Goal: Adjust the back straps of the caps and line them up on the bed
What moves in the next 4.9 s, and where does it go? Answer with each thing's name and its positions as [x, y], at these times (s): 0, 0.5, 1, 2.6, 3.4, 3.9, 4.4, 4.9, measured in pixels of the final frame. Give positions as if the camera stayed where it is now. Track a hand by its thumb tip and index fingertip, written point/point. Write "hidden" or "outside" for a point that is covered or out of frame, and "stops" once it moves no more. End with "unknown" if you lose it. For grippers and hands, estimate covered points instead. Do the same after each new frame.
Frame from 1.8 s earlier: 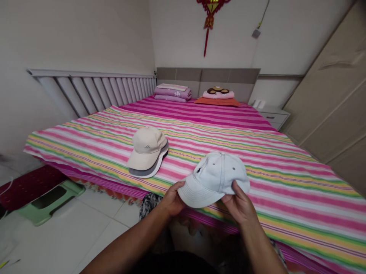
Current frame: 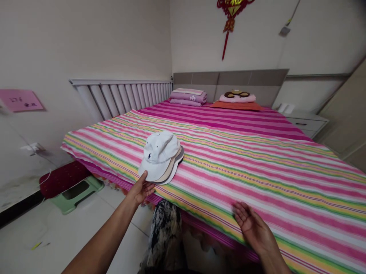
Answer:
pale blue baseball cap: [160, 154] [161, 152] [163, 150] stops
left hand: [148, 172]/[150, 176] [154, 168]/[153, 164] [157, 169]/[156, 163] [160, 175]/[153, 168] unknown
right hand: [249, 206]/[242, 202] [247, 206]/[242, 204] [245, 207]/[240, 203] [235, 210]/[232, 209] [314, 218]/[275, 219] [218, 219]/[216, 218] [215, 224]/[215, 232] [213, 228]/[214, 237]

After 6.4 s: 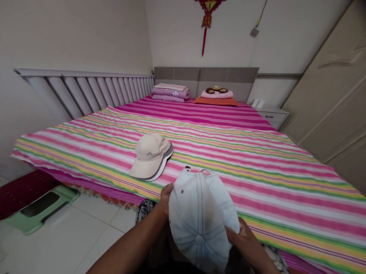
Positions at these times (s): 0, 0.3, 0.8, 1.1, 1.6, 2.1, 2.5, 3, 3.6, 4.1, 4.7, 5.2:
pale blue baseball cap: [202, 219] [202, 233] [205, 242] [203, 246] [196, 250] [200, 249] [196, 245] [197, 242] [198, 246] [200, 252] [199, 254] [200, 255]
left hand: [175, 186]/[186, 187] [191, 198]/[201, 190] [201, 197]/[202, 194] [208, 197]/[208, 199] [213, 197]/[207, 201] [218, 211]/[216, 198] [206, 195]/[211, 189] [203, 191]/[208, 186] [206, 196]/[207, 188] [211, 204]/[213, 193] [211, 206]/[216, 194] [212, 206]/[216, 195]
right hand: [223, 228]/[213, 222] [236, 228]/[219, 214] [252, 220]/[241, 223] [252, 217]/[235, 206] [252, 215]/[242, 207] [216, 203]/[216, 199] [229, 198]/[229, 209] [226, 202]/[229, 215] [219, 200]/[219, 209] [220, 200]/[222, 211] stops

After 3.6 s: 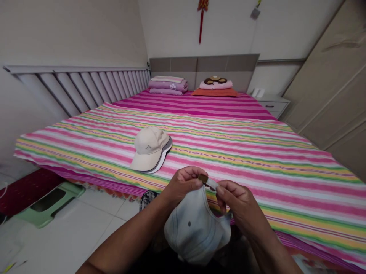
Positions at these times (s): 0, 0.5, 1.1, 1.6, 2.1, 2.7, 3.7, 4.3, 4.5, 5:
pale blue baseball cap: [196, 227] [197, 232] [196, 234] [197, 235] [197, 233] [197, 232] [195, 225] [199, 228] [200, 228] [210, 232]
left hand: [202, 183]/[204, 175] [207, 189]/[210, 179] [207, 191]/[212, 180] [209, 192]/[213, 182] [209, 190]/[210, 180] [205, 189]/[206, 179] [205, 187]/[202, 174] [209, 190]/[205, 176] [210, 189]/[207, 177] [202, 176]/[208, 185]
right hand: [216, 186]/[215, 195] [216, 186]/[218, 196] [213, 187]/[218, 198] [214, 187]/[218, 197] [212, 186]/[215, 195] [210, 185]/[211, 193] [213, 184]/[211, 193] [212, 185]/[216, 199] [212, 182]/[218, 199] [217, 183]/[224, 197]

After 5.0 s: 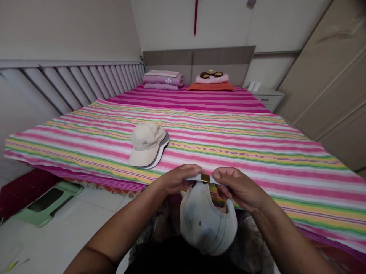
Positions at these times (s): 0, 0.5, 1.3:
pale blue baseball cap: [207, 219] [209, 226] [209, 226]
left hand: [199, 167]/[204, 176] [212, 194]/[209, 184] [211, 186]/[212, 184]
right hand: [213, 174]/[219, 186] [218, 185]/[221, 192] [214, 184]/[219, 192]

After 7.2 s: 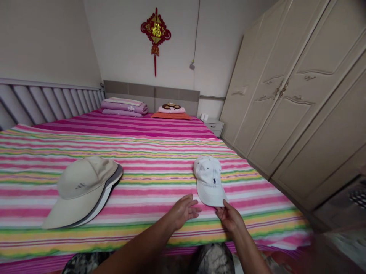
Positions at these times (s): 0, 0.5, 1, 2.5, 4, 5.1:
pale blue baseball cap: [209, 180] [207, 182] [193, 191] stops
beige baseball cap: [82, 189] [82, 189] [82, 189] [147, 219] [158, 269] outside
left hand: [193, 194]/[194, 196] [184, 204]/[184, 201] [85, 226]/[86, 225] outside/[137, 252] [124, 230]/[131, 224] [130, 239]/[142, 230]
right hand: [219, 199]/[222, 200] [219, 205]/[221, 204] [168, 252]/[170, 260] [161, 211]/[161, 194] [192, 251]/[185, 241] [177, 221]/[168, 223]

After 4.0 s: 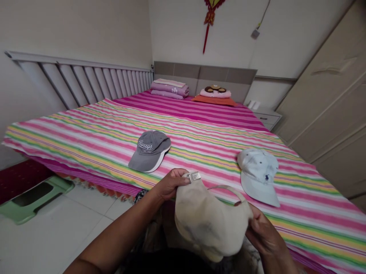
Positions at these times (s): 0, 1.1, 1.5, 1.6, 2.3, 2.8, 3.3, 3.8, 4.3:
beige baseball cap: [212, 219] [201, 231] [199, 232] [199, 232] [200, 232] [200, 232] [199, 231] stops
left hand: [190, 182]/[192, 180] [202, 188]/[206, 187] [203, 191]/[207, 188] [203, 191]/[207, 188] [205, 192]/[209, 191] [206, 193]/[210, 191] [206, 194]/[209, 189] [207, 199]/[206, 190] [209, 201]/[209, 191]
right hand: [249, 220]/[236, 211] [244, 190]/[230, 190] [223, 199]/[221, 215] [222, 200]/[222, 218] [219, 196]/[221, 211] [216, 195]/[220, 206] [214, 195]/[217, 203] [215, 191]/[218, 201] [214, 192]/[216, 202]

